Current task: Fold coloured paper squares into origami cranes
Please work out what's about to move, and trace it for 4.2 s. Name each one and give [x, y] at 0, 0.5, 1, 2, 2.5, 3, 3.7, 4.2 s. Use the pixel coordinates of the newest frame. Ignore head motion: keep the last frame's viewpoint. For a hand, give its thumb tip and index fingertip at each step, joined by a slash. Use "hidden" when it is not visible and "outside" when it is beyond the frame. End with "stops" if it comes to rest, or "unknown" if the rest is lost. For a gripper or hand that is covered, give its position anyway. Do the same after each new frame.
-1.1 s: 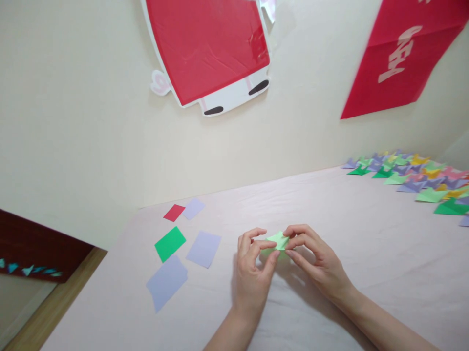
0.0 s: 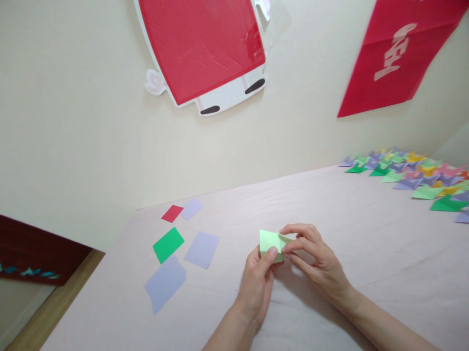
light green origami paper: [271, 244] [275, 255] [279, 260] [281, 241] [283, 238] [279, 245] [280, 259] [274, 255]
left hand: [278, 245]/[281, 242] [278, 253]/[283, 253] [277, 249]/[275, 246] [278, 246]/[279, 257] [271, 248]/[274, 252] [275, 251]/[279, 255] [272, 247]/[274, 255] [280, 251]/[279, 259]
right hand: [287, 250]/[284, 255] [285, 256]/[286, 261] [285, 251]/[287, 255] [291, 245]/[290, 250] [287, 250]/[279, 246] [282, 249]/[281, 252] stops

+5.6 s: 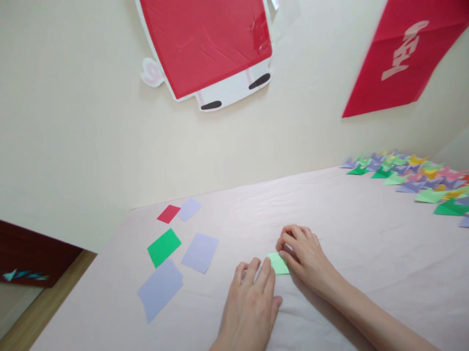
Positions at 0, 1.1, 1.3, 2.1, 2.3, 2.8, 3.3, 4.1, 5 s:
left hand: [282, 292]/[278, 268] [280, 306]/[282, 262] [284, 313]/[280, 263] [287, 324]/[278, 288] [288, 322]/[282, 283] [289, 320]/[281, 282] [289, 319]/[283, 282] [292, 306]/[278, 264] [280, 281]/[284, 272]
right hand: [284, 249]/[279, 252] [294, 264]/[284, 267] [287, 265]/[284, 270] [283, 263]/[284, 270] [282, 263]/[284, 269] [282, 262]/[284, 269] [283, 261]/[280, 262] [297, 244]/[285, 245] [288, 268]/[279, 269]

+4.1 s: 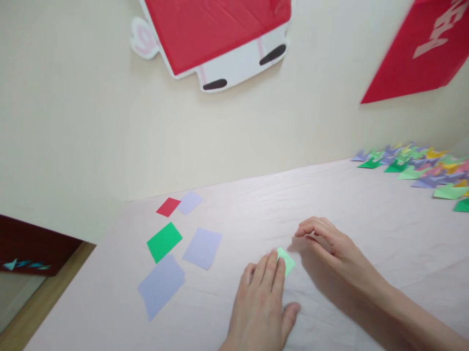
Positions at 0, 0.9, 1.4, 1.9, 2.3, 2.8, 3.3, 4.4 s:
left hand: [301, 306]/[285, 262] [288, 280]/[293, 271] [280, 268]/[285, 276] [279, 263]/[282, 269] [280, 264]/[283, 269] [277, 261]/[282, 266] stops
right hand: [307, 242]/[295, 243] [297, 267]/[287, 268] [294, 265]/[294, 271] [290, 259]/[291, 266] [292, 258]/[293, 266] [295, 258]/[293, 263] [297, 258]/[292, 262] [291, 261]/[291, 262]

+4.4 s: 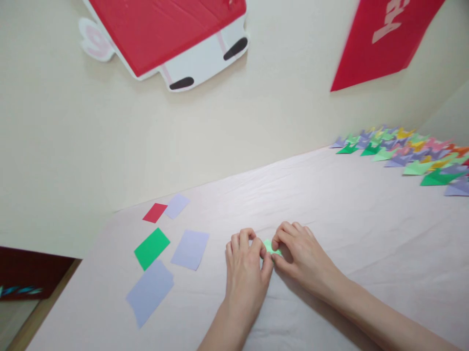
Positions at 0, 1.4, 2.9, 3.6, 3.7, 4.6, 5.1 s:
light green origami paper: [271, 248] [267, 254] [274, 260] stops
left hand: [263, 253]/[266, 256] [257, 264]/[267, 246] [269, 289]/[279, 278] [275, 292]/[283, 272] [276, 292]/[282, 272] [274, 289]/[282, 271] [271, 288]/[281, 270]
right hand: [275, 251]/[275, 252] [280, 249]/[272, 243] [279, 254]/[285, 262] [280, 254]/[283, 260] [279, 254]/[284, 260] [279, 250]/[280, 256] [285, 258]/[281, 259]

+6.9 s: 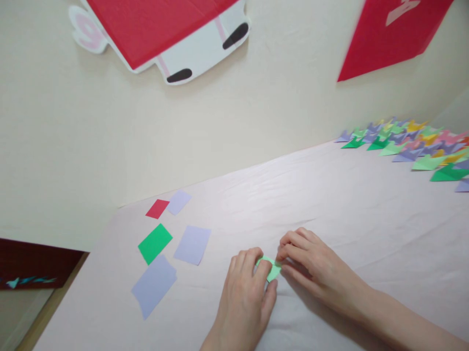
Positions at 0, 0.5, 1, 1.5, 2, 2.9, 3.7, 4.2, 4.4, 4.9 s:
light green origami paper: [271, 269] [271, 271] [268, 265] [270, 267] [269, 267] [267, 268] [267, 270] [267, 271] [270, 268] [279, 256]
left hand: [269, 281]/[275, 275] [270, 281]/[273, 285] [262, 271]/[266, 279] [261, 270]/[265, 274] [260, 270]/[264, 274] [261, 275]/[266, 268] [264, 274]/[266, 268] [254, 282]/[267, 268] [258, 274]/[266, 269] [264, 256]/[272, 264]
right hand: [284, 263]/[280, 269] [281, 269]/[278, 278] [279, 263]/[281, 273] [278, 263]/[279, 270] [277, 263]/[279, 269] [275, 268]/[271, 267] [282, 265]/[272, 266] [288, 266]/[274, 270] [283, 271]/[272, 270] [276, 262]/[282, 264]

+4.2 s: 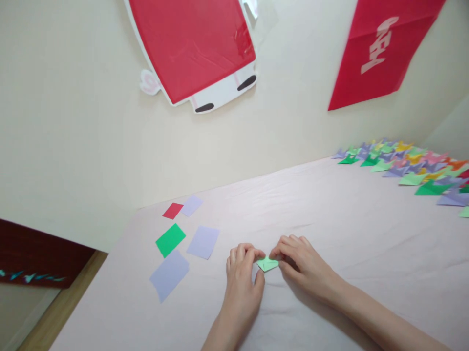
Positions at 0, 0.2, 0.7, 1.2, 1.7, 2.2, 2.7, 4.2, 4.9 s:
light green origami paper: [267, 264] [270, 261] [278, 250] [275, 254] [273, 249] [271, 251] [269, 253] [270, 251] [266, 248]
left hand: [255, 273]/[267, 261] [259, 266]/[267, 262] [265, 250]/[271, 257] [272, 247]/[274, 251] [265, 248]/[266, 242] [258, 252]/[270, 249] [263, 263]/[275, 252] [262, 238]/[268, 242] [261, 232]/[264, 233]
right hand: [285, 261]/[273, 263] [281, 265]/[271, 263] [274, 254]/[279, 256] [273, 247]/[275, 248] [282, 243]/[273, 244] [279, 251]/[278, 257] [273, 248]/[273, 254] [272, 241]/[270, 242] [269, 237]/[273, 239]

